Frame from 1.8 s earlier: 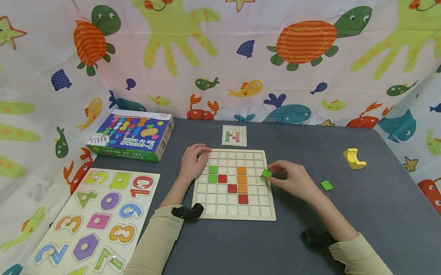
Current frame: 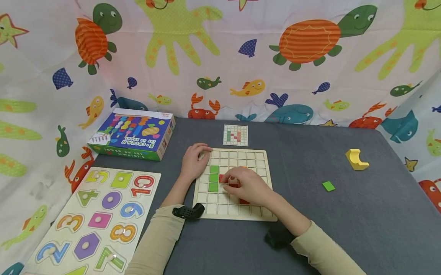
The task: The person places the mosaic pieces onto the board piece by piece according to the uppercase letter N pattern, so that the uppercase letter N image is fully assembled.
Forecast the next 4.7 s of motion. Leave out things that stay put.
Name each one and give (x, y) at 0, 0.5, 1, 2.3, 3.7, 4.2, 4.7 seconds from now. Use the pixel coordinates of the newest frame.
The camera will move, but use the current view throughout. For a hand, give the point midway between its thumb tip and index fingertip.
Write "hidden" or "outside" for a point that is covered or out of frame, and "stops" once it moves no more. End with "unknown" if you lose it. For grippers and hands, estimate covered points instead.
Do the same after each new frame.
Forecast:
green square mosaic tile: (329, 186) (329, 186) hidden (309, 182) (215, 198) stops
right hand: (226, 186) (260, 184) (297, 184) (310, 182) (218, 198) stops

